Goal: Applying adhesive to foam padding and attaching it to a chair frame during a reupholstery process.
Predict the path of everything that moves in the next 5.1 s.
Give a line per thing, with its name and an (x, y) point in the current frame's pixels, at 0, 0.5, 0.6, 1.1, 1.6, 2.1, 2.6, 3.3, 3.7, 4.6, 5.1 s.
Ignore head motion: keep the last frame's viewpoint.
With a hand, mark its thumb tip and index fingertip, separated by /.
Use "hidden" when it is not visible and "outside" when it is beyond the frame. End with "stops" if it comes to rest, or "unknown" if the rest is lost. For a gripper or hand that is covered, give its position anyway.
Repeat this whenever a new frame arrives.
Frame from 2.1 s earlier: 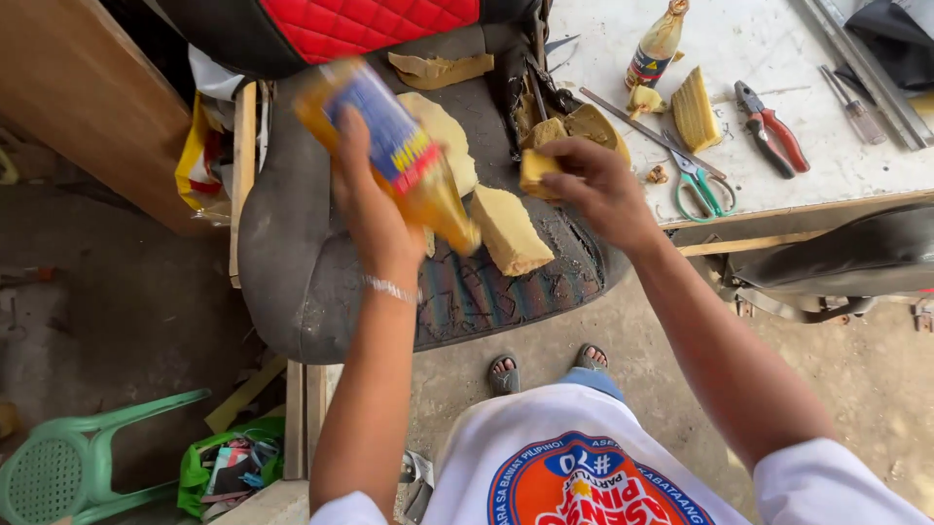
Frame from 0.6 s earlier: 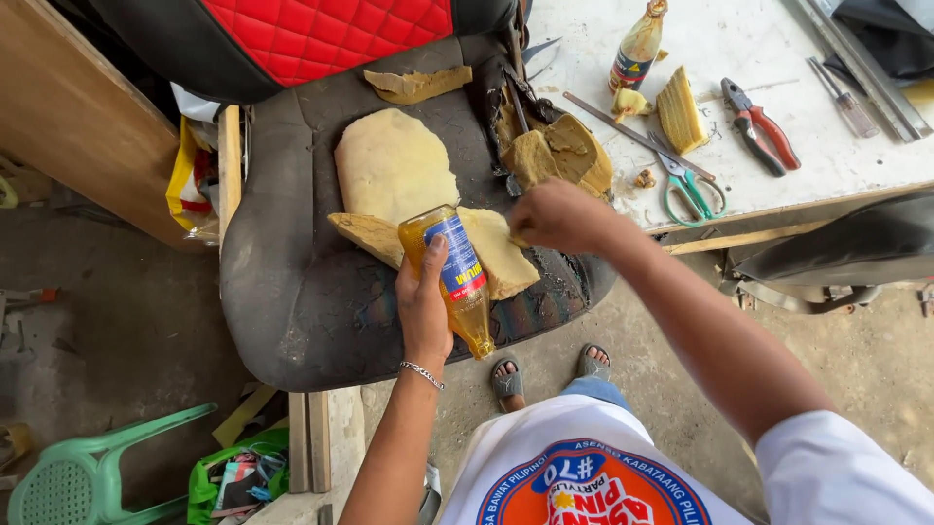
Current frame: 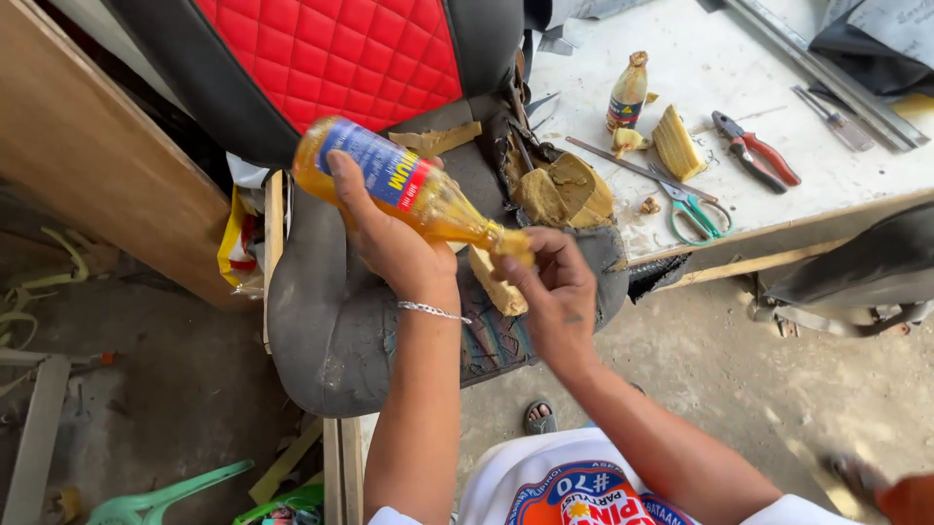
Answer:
glass adhesive bottle with blue label: (397, 184) (394, 246) (432, 281) (460, 299) (464, 298) (443, 291) (402, 82) (374, 76) (362, 109) (470, 306) (469, 304)
small foam applicator scrap: (514, 248) (517, 229) (491, 226) (506, 283) (534, 268) (565, 252) (537, 194) (516, 180) (505, 206) (513, 252) (535, 279)
left hand: (330, 155)/(350, 160) (358, 210)/(373, 210) (404, 241)/(418, 244) (433, 259)/(444, 262) (440, 259)/(450, 263) (421, 244)/(442, 249) (328, 26)/(350, 44) (323, 61)/(318, 44) (308, 82)/(305, 68) (457, 267)/(455, 265) (466, 261)/(462, 259)
right hand: (508, 258)/(523, 249) (524, 232)/(512, 212) (500, 229)/(488, 212) (505, 271)/(490, 269) (501, 263)/(490, 258) (572, 260)/(565, 248) (542, 193)/(547, 179) (522, 190)/(525, 160) (516, 212)/(507, 203) (517, 250)/(504, 247) (531, 266)/(520, 270)

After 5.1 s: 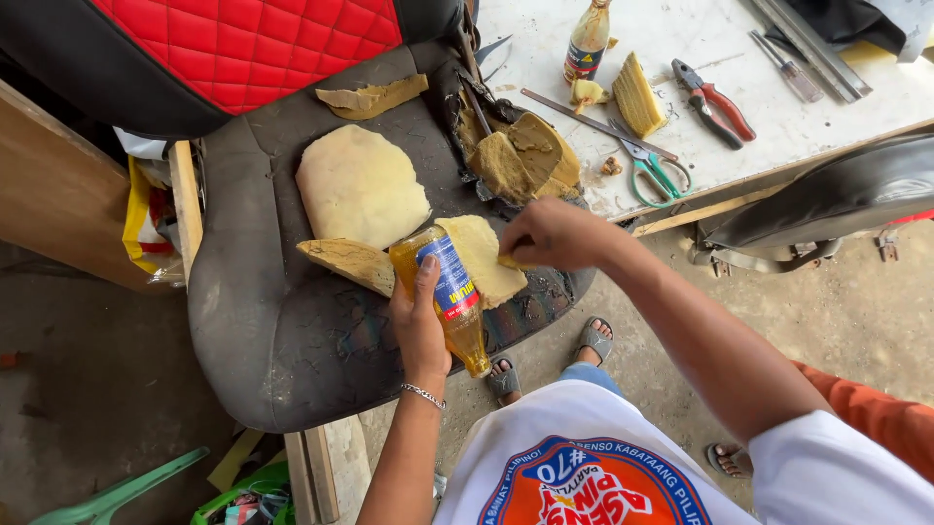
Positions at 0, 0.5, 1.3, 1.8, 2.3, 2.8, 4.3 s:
glass adhesive bottle with blue label: (441, 296) (431, 290) (793, 130) (767, 147) (355, 95) (437, 285) (365, 165)
small foam applicator scrap: (509, 258) (540, 211) (740, 248) (683, 228) (536, 264) (471, 223) (534, 252)
left hand: (435, 251)/(427, 243) (424, 247)/(419, 236) outside/(654, 46) (891, 87)/(628, 53) (341, 86)/(258, 32) (417, 243)/(412, 239) (301, 133)/(290, 127)
right hand: (504, 245)/(492, 249) (547, 212)/(531, 197) (758, 259)/(744, 215) (702, 231)/(695, 193) (559, 245)/(544, 230) (476, 220)/(463, 210) (536, 262)/(541, 231)

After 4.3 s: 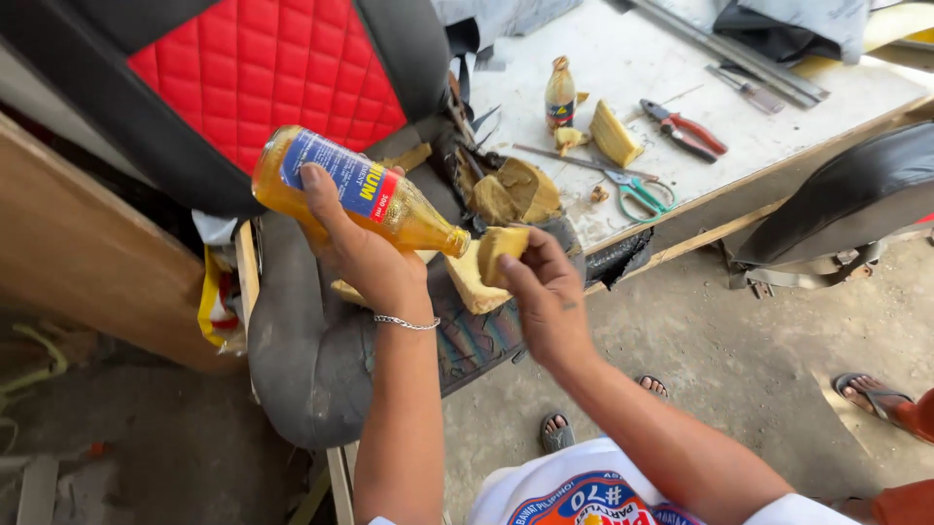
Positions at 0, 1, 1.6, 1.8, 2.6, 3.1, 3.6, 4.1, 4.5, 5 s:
glass adhesive bottle with blue label: (355, 191) (353, 180) (438, 299) (438, 300) (403, 284) (358, 190) (357, 177) (382, 254) (435, 295) (434, 294)
small foam applicator scrap: (501, 252) (487, 229) (479, 281) (503, 316) (515, 273) (502, 251) (489, 233) (520, 248) (492, 283) (520, 311)
left hand: (305, 164)/(307, 177) (304, 151)/(285, 174) (412, 268)/(427, 269) (415, 269)/(434, 269) (370, 249)/(391, 250) (316, 163)/(302, 182) (326, 154)/(291, 189) (347, 227)/(354, 225) (407, 266)/(417, 264) (410, 268)/(418, 268)
right hand: (502, 259)/(506, 236) (487, 229)/(485, 206) (484, 279)/(467, 276) (500, 303)/(484, 312) (522, 277)/(512, 264) (507, 250)/(509, 237) (495, 235)/(498, 222) (524, 253)/(513, 241) (497, 280)/(485, 282) (519, 300)/(509, 307)

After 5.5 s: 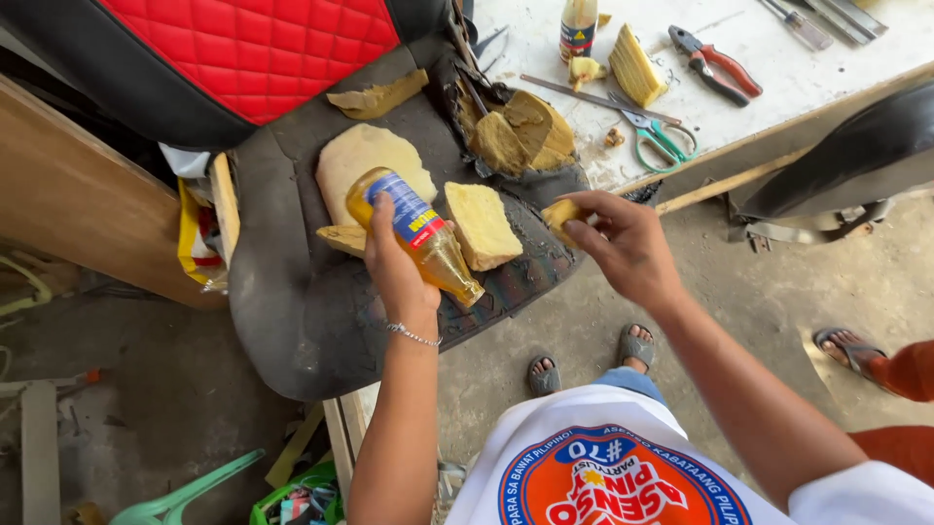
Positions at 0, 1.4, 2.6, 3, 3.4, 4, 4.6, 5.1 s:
glass adhesive bottle with blue label: (412, 233) (425, 242) outside outside outside outside outside outside
small foam applicator scrap: (562, 219) (513, 231) (525, 93) (508, 62) (488, 21) (462, 8) outside outside
left hand: (378, 194)/(384, 198) (398, 208)/(412, 208) outside/(334, 1) outside outside outside outside outside
right hand: (567, 230)/(555, 214) (517, 237)/(506, 239) (531, 92)/(526, 71) (521, 54)/(509, 39) (506, 19)/(482, 2) (469, 15)/outside outside outside

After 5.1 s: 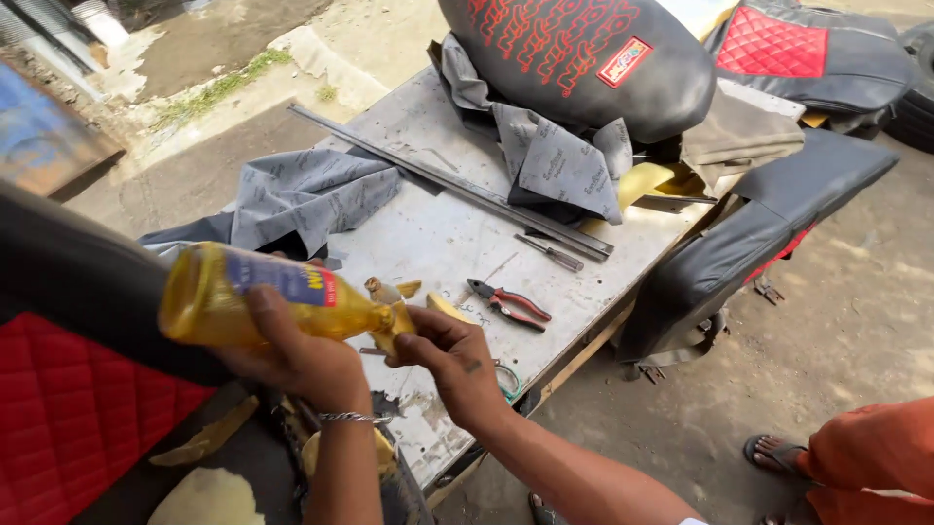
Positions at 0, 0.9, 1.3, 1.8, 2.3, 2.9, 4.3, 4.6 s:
glass adhesive bottle with blue label: (266, 300) outside outside outside outside outside hidden (74, 457)
small foam applicator scrap: (394, 328) outside (244, 508) (244, 442) (277, 393) hidden (225, 422) (278, 422)
left hand: (255, 292)/(215, 292) outside outside outside outside outside unknown
right hand: (397, 341)/(390, 313) outside outside/(253, 477) (262, 461)/(246, 429) (288, 390)/(273, 388) (303, 423)/(300, 430) (235, 434)/(226, 408) (285, 432)/(277, 420)

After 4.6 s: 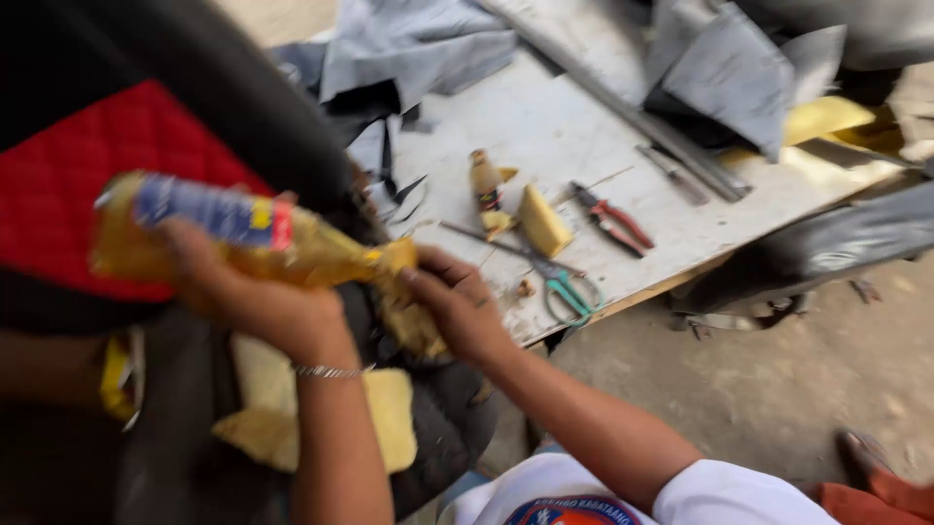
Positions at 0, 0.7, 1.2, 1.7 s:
glass adhesive bottle with blue label: (231, 236) (141, 322) (161, 349) (151, 393)
small foam applicator scrap: (397, 264) (344, 303) (374, 259) (364, 271)
left hand: (174, 228)/(186, 210) (90, 342)/(56, 323) (107, 357)/(105, 378) (95, 403)/(96, 439)
right hand: (403, 276)/(394, 262) (349, 313)/(335, 294) (383, 261)/(371, 255) (368, 259)/(374, 260)

